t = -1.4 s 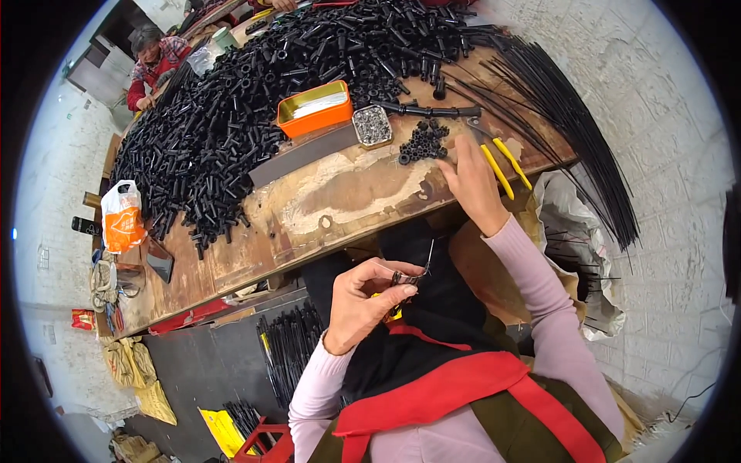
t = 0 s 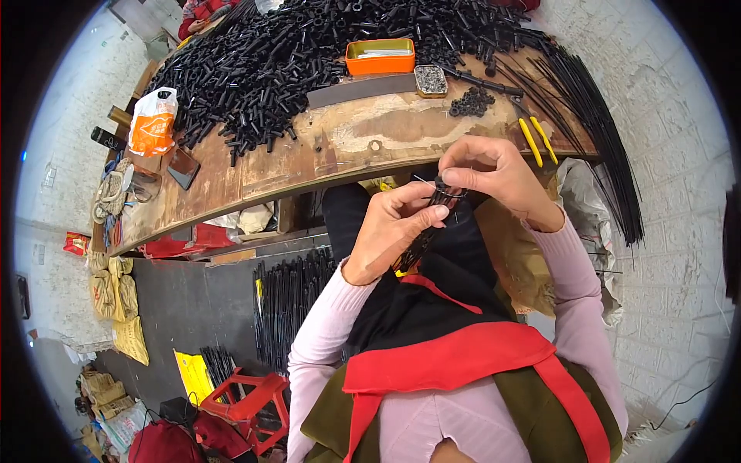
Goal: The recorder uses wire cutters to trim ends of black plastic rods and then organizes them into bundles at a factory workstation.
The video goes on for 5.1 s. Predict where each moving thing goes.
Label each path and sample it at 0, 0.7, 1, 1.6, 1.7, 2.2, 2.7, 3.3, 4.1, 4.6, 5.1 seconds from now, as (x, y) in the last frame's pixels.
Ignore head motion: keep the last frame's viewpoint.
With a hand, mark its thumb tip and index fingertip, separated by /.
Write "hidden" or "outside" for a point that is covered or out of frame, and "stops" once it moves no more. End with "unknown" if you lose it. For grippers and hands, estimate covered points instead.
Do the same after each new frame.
black umbrella rib assembly: (425, 231) (420, 233) (422, 233) (432, 229) (437, 231) (437, 233) (403, 222) (393, 221) (385, 214) (397, 213) (409, 221)
black plastic notch cap: (445, 183) (441, 181) (442, 180) (455, 183) (461, 186) (468, 199) (383, 167) (364, 163) (356, 149) (343, 176) (378, 190)
yellow-handled wire cutters: (529, 130) (529, 130) (529, 130) (529, 130) (529, 130) (529, 130) (529, 130) (529, 130) (529, 130) (525, 121) (515, 176)
left hand: (445, 212)/(448, 195) (436, 208)/(440, 191) (439, 202)/(444, 193) (441, 203)/(442, 193) (448, 206)/(451, 197) (454, 207)/(460, 198) (405, 187)/(370, 156) (374, 176)/(363, 151) (361, 163)/(360, 145) (365, 174)/(359, 161) (404, 200)/(408, 180)
right hand: (446, 180)/(445, 175) (450, 175)/(446, 173) (452, 175)/(447, 172) (456, 200)/(466, 182) (462, 202)/(470, 183) (471, 214)/(478, 193) (404, 217)/(400, 211) (382, 216)/(390, 217) (378, 205)/(377, 197) (508, 143)/(517, 131) (503, 176)/(493, 189)

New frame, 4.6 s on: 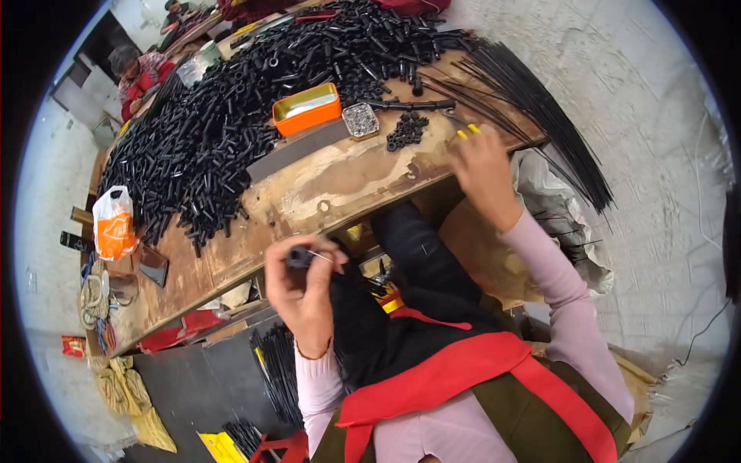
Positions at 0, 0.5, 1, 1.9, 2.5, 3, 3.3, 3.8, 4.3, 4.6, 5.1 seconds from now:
black umbrella rib assembly: (359, 278) (375, 278) (366, 301) (389, 293) (399, 289) (393, 291) (388, 290) (383, 283) (366, 269) (359, 263) (368, 285)
black plastic notch cap: (299, 257) (336, 257) (333, 274) (365, 274) (379, 267) (366, 265) (357, 265) (362, 267) (342, 257) (337, 247) (353, 256)
yellow-handled wire cutters: (465, 131) (469, 196) (390, 256) (436, 261) (453, 272) (437, 273) (423, 263) (427, 262) (363, 123) (358, 124) (369, 89)
left hand: (318, 249)/(309, 237) (363, 260)/(362, 238) (356, 276)/(351, 240) (395, 278)/(387, 245) (405, 278)/(402, 243) (392, 274)/(391, 240) (380, 272)/(382, 250) (382, 273)/(376, 267) (352, 254)/(356, 243) (351, 243)/(355, 236) (367, 256)/(368, 237)
right hand: (454, 160)/(460, 145) (457, 199)/(451, 213) (412, 246)/(367, 227) (459, 271)/(439, 245) (472, 308)/(449, 281) (457, 289)/(434, 263) (427, 272)/(419, 257) (431, 280)/(451, 287) (381, 121)/(374, 118) (377, 121)/(368, 118) (363, 105)/(368, 108)

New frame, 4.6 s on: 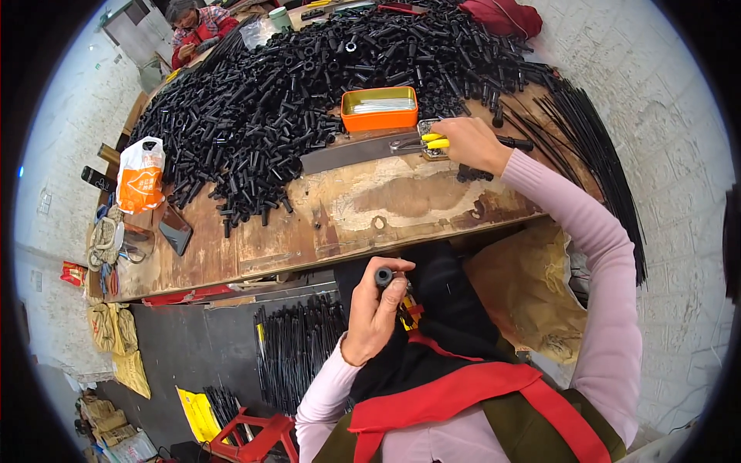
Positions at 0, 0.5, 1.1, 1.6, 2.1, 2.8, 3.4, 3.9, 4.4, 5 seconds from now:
black umbrella rib assembly: (404, 299) (409, 326) (401, 348) (412, 345) (403, 350) (400, 341) (409, 351) (422, 346) (227, 417) hidden
black plastic notch cap: (384, 277) (402, 294) (389, 304) (406, 302) (395, 306) (387, 293) (390, 310) (408, 308) hidden hidden
yellow-handled wire cutters: (428, 142) (450, 112) (441, 326) (468, 331) (450, 343) (449, 352) (462, 376) (492, 369) (545, 200) (543, 192)
left hand: (402, 278)/(404, 269) (418, 299)/(421, 277) (383, 318)/(402, 268) (404, 318)/(424, 266) (392, 324)/(413, 267) (361, 310)/(397, 279) (385, 326)/(412, 309) (408, 329)/(424, 308) unknown
right hand: (446, 142)/(438, 137) (437, 123)/(441, 127) (413, 299)/(407, 295) (430, 304)/(423, 299) (416, 304)/(416, 300) (461, 329)/(456, 317) (463, 345)/(467, 355) (484, 344)/(475, 330) (541, 194)/(545, 187) (546, 185)/(550, 186)

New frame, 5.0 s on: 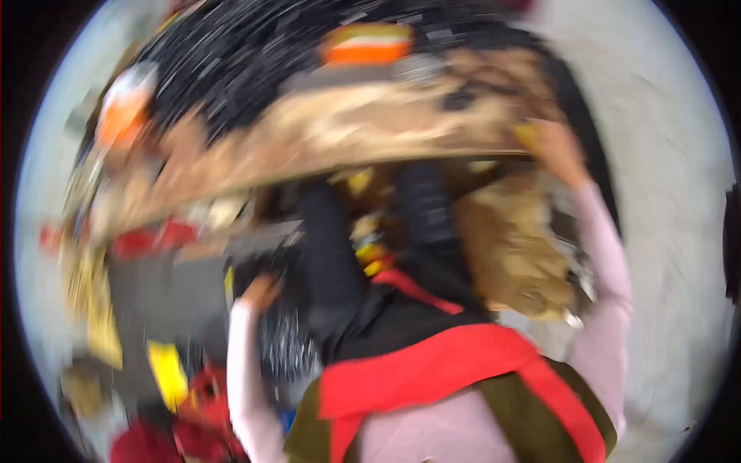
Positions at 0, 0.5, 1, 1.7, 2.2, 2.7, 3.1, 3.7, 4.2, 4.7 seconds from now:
bundle of thin black rods: hidden hidden (580, 119) (631, 115) (536, 15) (342, 50) (369, 70) (374, 79) (341, 129) (353, 102)
left hand: (283, 287)/(278, 277) (315, 249)/(321, 220) (347, 252)/(355, 226) (380, 258)/(392, 232) (490, 69)/(504, 81) (345, 138)/(379, 128) (342, 91)/(399, 90) (335, 43)/(390, 49) (286, 65)/(299, 63) (343, 117)/(351, 94)
right hand: (528, 133)/(532, 137) (560, 133)/(559, 130) (585, 141)/(587, 139) (611, 79)/(617, 95) outside unknown

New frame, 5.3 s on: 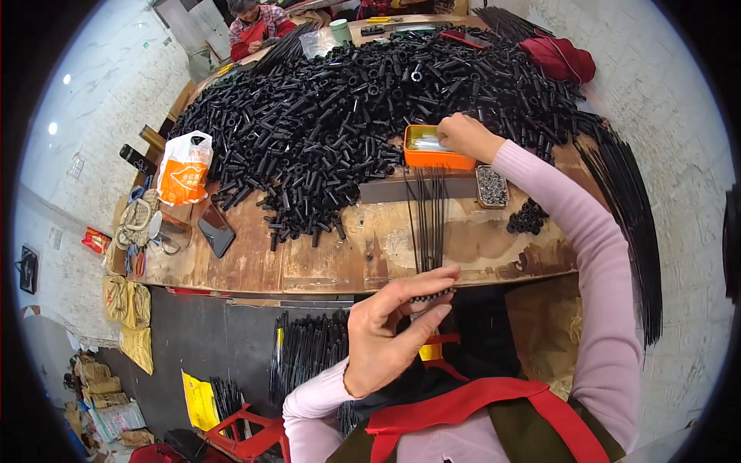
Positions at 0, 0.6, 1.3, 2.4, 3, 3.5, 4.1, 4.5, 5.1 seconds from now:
bundle of thin black rods: (428, 249) (424, 278) (425, 281) (423, 284) (427, 256) (430, 248) stops
thin silver wire: hidden (467, 247) (452, 254) (447, 260) (405, 245) (451, 313) (455, 327) (452, 329) (449, 326)
left hand: (440, 310)/(446, 281) (426, 262)/(433, 239) (427, 265)/(434, 242) (420, 272)/(425, 243) (423, 301)/(430, 251) (427, 277)/(452, 246) (417, 281)/(453, 247) (416, 280)/(452, 246) (421, 276)/(454, 247)
right hand: (446, 140)/(444, 139) (488, 260)/(455, 247) (483, 264)/(459, 247) (506, 269)/(477, 257) (493, 178)/(482, 167) (446, 143)/(446, 139) (470, 178)/(465, 171) (466, 184)/(448, 166) (456, 176)/(450, 166)

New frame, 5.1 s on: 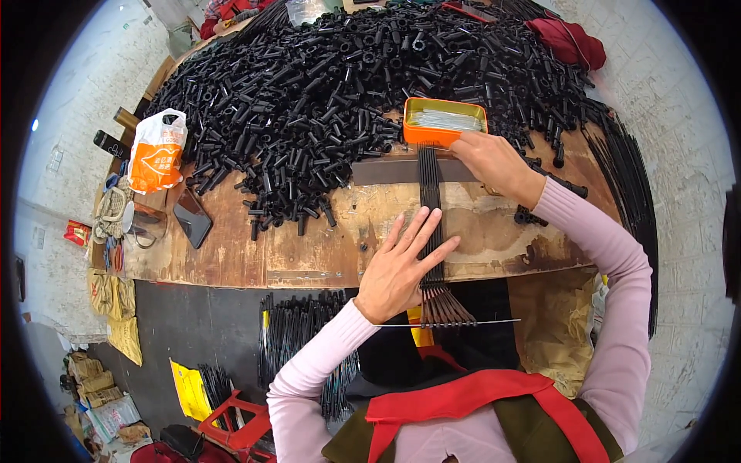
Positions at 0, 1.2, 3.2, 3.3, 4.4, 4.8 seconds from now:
bundle of thin black rods: (432, 241) (432, 239) (428, 285) stops
thin silver wire: (450, 323) (480, 310) (418, 417) stops
thin silver wire: (440, 146) (436, 145) (422, 152) stops
left hand: (419, 267)/(458, 237) (421, 284)/(458, 236) (409, 281)/(454, 253) stops

